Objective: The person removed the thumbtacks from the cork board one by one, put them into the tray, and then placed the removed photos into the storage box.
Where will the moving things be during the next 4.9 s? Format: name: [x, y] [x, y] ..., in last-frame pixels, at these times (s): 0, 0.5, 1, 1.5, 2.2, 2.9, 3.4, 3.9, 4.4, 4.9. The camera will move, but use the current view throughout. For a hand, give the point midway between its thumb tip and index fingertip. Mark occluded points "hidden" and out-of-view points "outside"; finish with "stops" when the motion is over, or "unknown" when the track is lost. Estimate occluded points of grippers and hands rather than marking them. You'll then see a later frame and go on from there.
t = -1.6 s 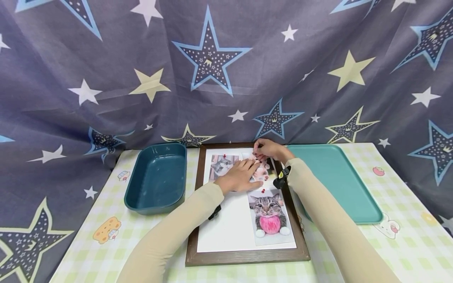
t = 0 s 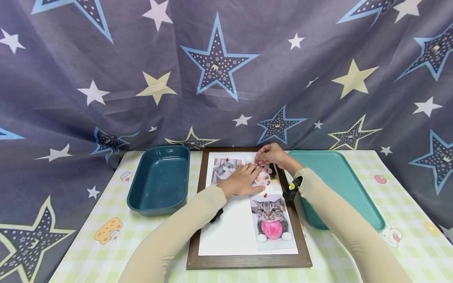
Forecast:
red thumbtack: [257, 156] [259, 155] [270, 154] [292, 150] [309, 153] [311, 157] [310, 157] [307, 158] stops
right hand: [251, 157] [254, 156] [263, 154] [285, 148] [302, 152] [303, 157] stops

